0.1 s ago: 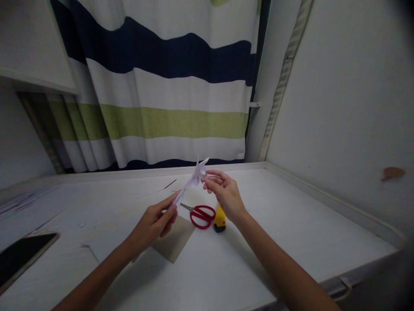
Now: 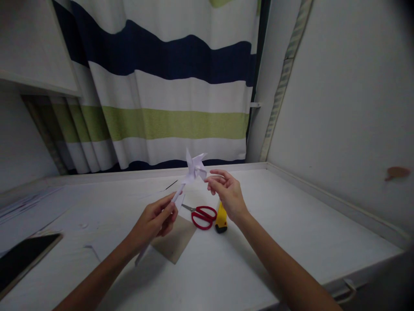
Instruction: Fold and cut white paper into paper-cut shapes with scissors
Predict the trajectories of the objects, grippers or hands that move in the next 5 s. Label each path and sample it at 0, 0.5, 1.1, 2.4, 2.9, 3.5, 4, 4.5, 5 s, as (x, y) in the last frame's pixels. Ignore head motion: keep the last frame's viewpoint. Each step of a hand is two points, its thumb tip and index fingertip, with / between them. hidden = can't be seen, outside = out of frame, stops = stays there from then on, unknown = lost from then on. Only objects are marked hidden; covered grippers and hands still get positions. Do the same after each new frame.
white paper pinwheel on a stick: (190, 177) (176, 167) (246, 162) hidden (270, 180) stops
small white paper sheet: hidden hidden hidden hidden (148, 220) (134, 223) (142, 204) (165, 213) (163, 218)
brown cardboard square: (176, 240) (176, 240) (176, 240) (176, 240) (160, 240) (176, 223) (171, 228) stops
left hand: (177, 204)/(182, 193) (182, 186)/(184, 185) (189, 199)/(189, 195) (126, 224)/(130, 223) (140, 238)/(142, 218) (106, 227)/(116, 208) (134, 197)/(135, 197) (162, 201)/(167, 203) (159, 202)/(164, 203)
right hand: (210, 180)/(212, 173) (174, 218)/(177, 229) (259, 191)/(260, 198) unknown

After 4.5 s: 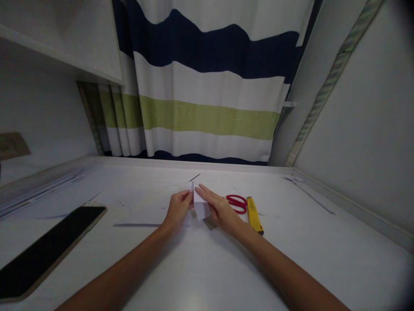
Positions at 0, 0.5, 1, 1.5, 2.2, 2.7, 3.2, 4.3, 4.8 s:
small white paper sheet: (200, 204) (199, 208) (198, 213) (211, 227) (212, 225) (217, 224) (216, 225) (218, 225) (214, 222)
left hand: (198, 192)/(200, 194) (195, 193)/(199, 194) (199, 196)/(202, 195) (211, 208)/(218, 212) (211, 209)/(216, 215) (218, 221)/(225, 214) (218, 220)/(223, 217) (219, 221)/(224, 217) (214, 218)/(216, 206)
right hand: (210, 205)/(198, 187) (210, 211)/(195, 193) (204, 213)/(196, 194) (208, 200)/(201, 199) (208, 199)/(202, 199) (213, 195)/(207, 197) (214, 196)/(208, 196) (215, 194)/(211, 197) (211, 198)/(206, 202)

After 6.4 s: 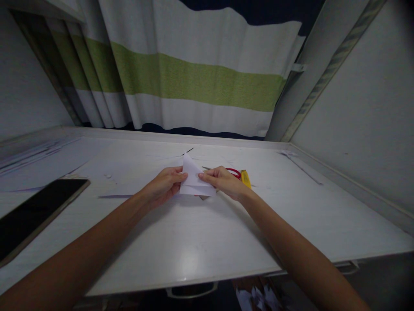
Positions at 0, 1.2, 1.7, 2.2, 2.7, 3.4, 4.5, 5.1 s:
small white paper sheet: (193, 179) (193, 189) (198, 194) (198, 199) (204, 198) (215, 187) (202, 198) (203, 206)
left hand: (192, 176)/(199, 169) (191, 168)/(196, 169) (194, 188)/(195, 191) (192, 191)/(188, 201) (197, 192)/(190, 203) (196, 173)/(197, 187) (201, 179)/(198, 188) (201, 185)/(201, 191)
right hand: (198, 176)/(195, 186) (198, 187)/(198, 193) (205, 190)/(211, 196) (211, 189)/(215, 195) (203, 185)/(210, 192) (218, 177)/(220, 182) (202, 175)/(197, 178) (201, 175)/(198, 176)

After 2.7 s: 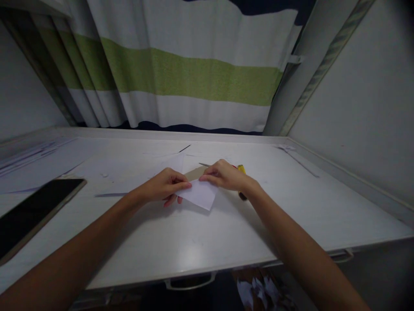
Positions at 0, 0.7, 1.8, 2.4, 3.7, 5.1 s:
small white paper sheet: (200, 194) (210, 182) (197, 193) (199, 201) (205, 196) (202, 205)
left hand: (193, 188)/(186, 198) (191, 169)/(193, 183) (196, 175)/(193, 184) (196, 180)/(197, 187) (202, 188)/(198, 198) (193, 177)/(190, 182)
right hand: (199, 181)/(207, 188) (213, 172)/(216, 178) (196, 171)/(192, 174) (196, 171)/(193, 172) (200, 165)/(200, 170) (187, 183)/(188, 190)

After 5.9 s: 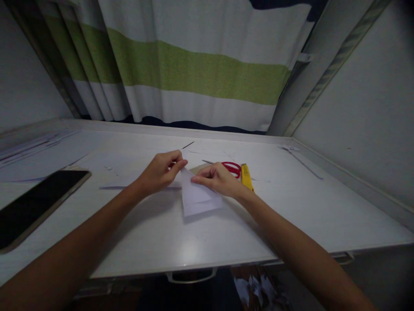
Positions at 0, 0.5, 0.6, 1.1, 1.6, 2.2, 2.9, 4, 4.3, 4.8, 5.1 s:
small white paper sheet: (197, 194) (184, 174) (176, 158) (190, 169) (192, 169) (182, 141) (170, 137) (173, 138) (174, 137) (175, 142) (173, 141)
red-handled scissors: (228, 168) (228, 168) (228, 168) (228, 168) (226, 168) (233, 145) (197, 166) (193, 173) (194, 172) (192, 176) (192, 175)
left hand: (188, 164)/(180, 172) (168, 148)/(163, 155) (155, 138)/(151, 146) (174, 150)/(168, 159) (186, 166)/(191, 163) (182, 154)/(184, 149) (176, 151)/(169, 131) (180, 155)/(176, 139) (177, 155)/(176, 142) (180, 156)/(179, 144) (181, 157)/(181, 145)
right hand: (192, 180)/(196, 189) (203, 176)/(206, 183) (209, 173)/(213, 181) (204, 166)/(204, 174) (223, 160)/(223, 164) (233, 152)/(233, 149) (193, 170)/(186, 171) (196, 165)/(178, 181) (195, 166)/(179, 181) (192, 169)/(177, 187) (195, 170)/(177, 194)

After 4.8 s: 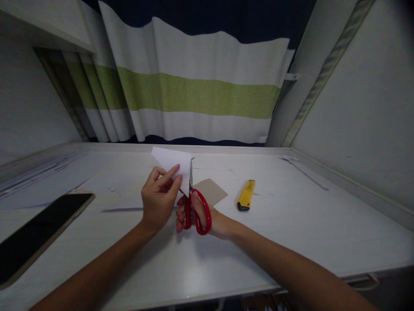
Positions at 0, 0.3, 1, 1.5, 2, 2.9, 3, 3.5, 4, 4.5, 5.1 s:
small white paper sheet: (176, 163) (174, 163) (174, 163) (174, 163) (173, 163) (171, 162) (171, 162) (169, 162) (166, 161) stops

